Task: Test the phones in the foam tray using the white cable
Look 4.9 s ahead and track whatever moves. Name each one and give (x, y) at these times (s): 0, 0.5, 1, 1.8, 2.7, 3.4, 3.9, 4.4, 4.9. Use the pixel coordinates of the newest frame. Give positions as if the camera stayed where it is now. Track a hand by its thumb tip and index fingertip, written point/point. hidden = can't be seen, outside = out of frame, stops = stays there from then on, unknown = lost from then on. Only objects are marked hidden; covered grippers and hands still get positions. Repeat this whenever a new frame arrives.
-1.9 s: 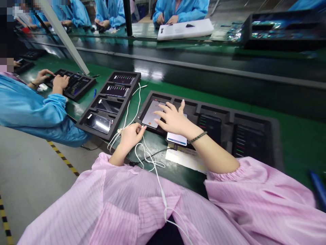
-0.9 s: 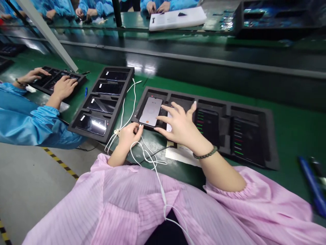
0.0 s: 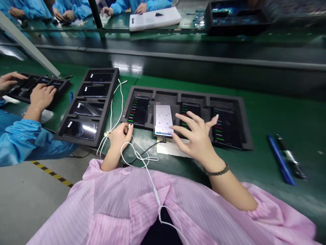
white earphone cable: (147, 169) (148, 168) (148, 168) (144, 168) (149, 164) (147, 168) (146, 170) (180, 162) (180, 162)
short black cable: (148, 148) (148, 148) (148, 148) (147, 150) (150, 147) (151, 148) (153, 150) (231, 160) (153, 124)
left hand: (131, 126)/(128, 129) (130, 126)/(129, 129) (130, 126)/(129, 132) (127, 126)/(130, 134) (149, 140)/(144, 146) (157, 142)/(150, 147) (155, 142)/(150, 146) (149, 143)/(148, 146) (128, 170)/(126, 177)
right hand: (171, 131)/(168, 131) (177, 126)/(167, 124) (179, 139)/(174, 138) (161, 139)/(161, 147) (160, 137)/(161, 147) (160, 136)/(162, 147) (161, 139)/(163, 152) (284, 170)/(252, 168) (190, 129)/(174, 123)

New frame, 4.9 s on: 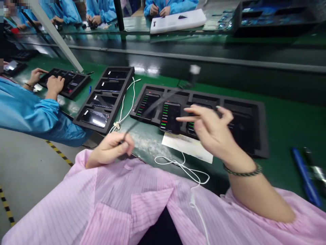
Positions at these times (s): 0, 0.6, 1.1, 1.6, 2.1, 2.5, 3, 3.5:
short black cable: (155, 104) (112, 60) (98, 66) (93, 68) stops
left hand: (131, 145)/(129, 155) (98, 81)/(103, 87) unknown
right hand: (194, 121)/(180, 117) (163, 112)/(159, 115) (166, 107)/(160, 109) (161, 105)/(156, 107) (180, 125)/(173, 125) (180, 132)/(173, 128) (176, 138)/(172, 128) (185, 125)/(183, 120)

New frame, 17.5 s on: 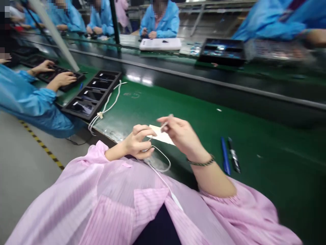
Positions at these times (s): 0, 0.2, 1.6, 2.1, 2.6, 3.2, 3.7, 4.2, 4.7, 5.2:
white earphone cable: (166, 167) (159, 151) hidden (157, 145) (98, 166) (84, 151) (78, 132) (69, 100) (67, 120) (95, 150)
taped bundle of white cables: (100, 115) (100, 115) (100, 115) (100, 115) (100, 115) (100, 115) (103, 116) (105, 111) (105, 115) (107, 117)
left hand: (150, 146)/(144, 148) (139, 140)/(135, 145) unknown
right hand: (170, 115)/(158, 123) (198, 104)/(183, 110) unknown

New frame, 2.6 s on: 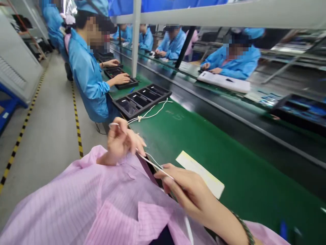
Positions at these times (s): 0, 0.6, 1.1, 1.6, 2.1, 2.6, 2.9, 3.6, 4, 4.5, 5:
white earphone cable: (150, 162) (119, 141) (129, 125) (144, 100) (124, 111) (121, 144) (126, 147) (126, 151) (127, 148) (129, 148) (136, 146)
taped bundle of white cables: (139, 118) (139, 118) (141, 120) (146, 118) (145, 121) (144, 123) (148, 124) (149, 125) (152, 122) (157, 119) (160, 118)
left hand: (125, 130)/(124, 134) (81, 106)/(81, 111) unknown
right hand: (163, 178)/(159, 189) (161, 140)/(154, 151) (139, 121)/(140, 121) (141, 119)/(143, 124) (140, 120)/(144, 124) (145, 123)/(149, 123) (148, 125)/(148, 127) (149, 122)/(150, 127) (153, 116)/(153, 123) (159, 115)/(158, 119) (158, 117)/(157, 120)

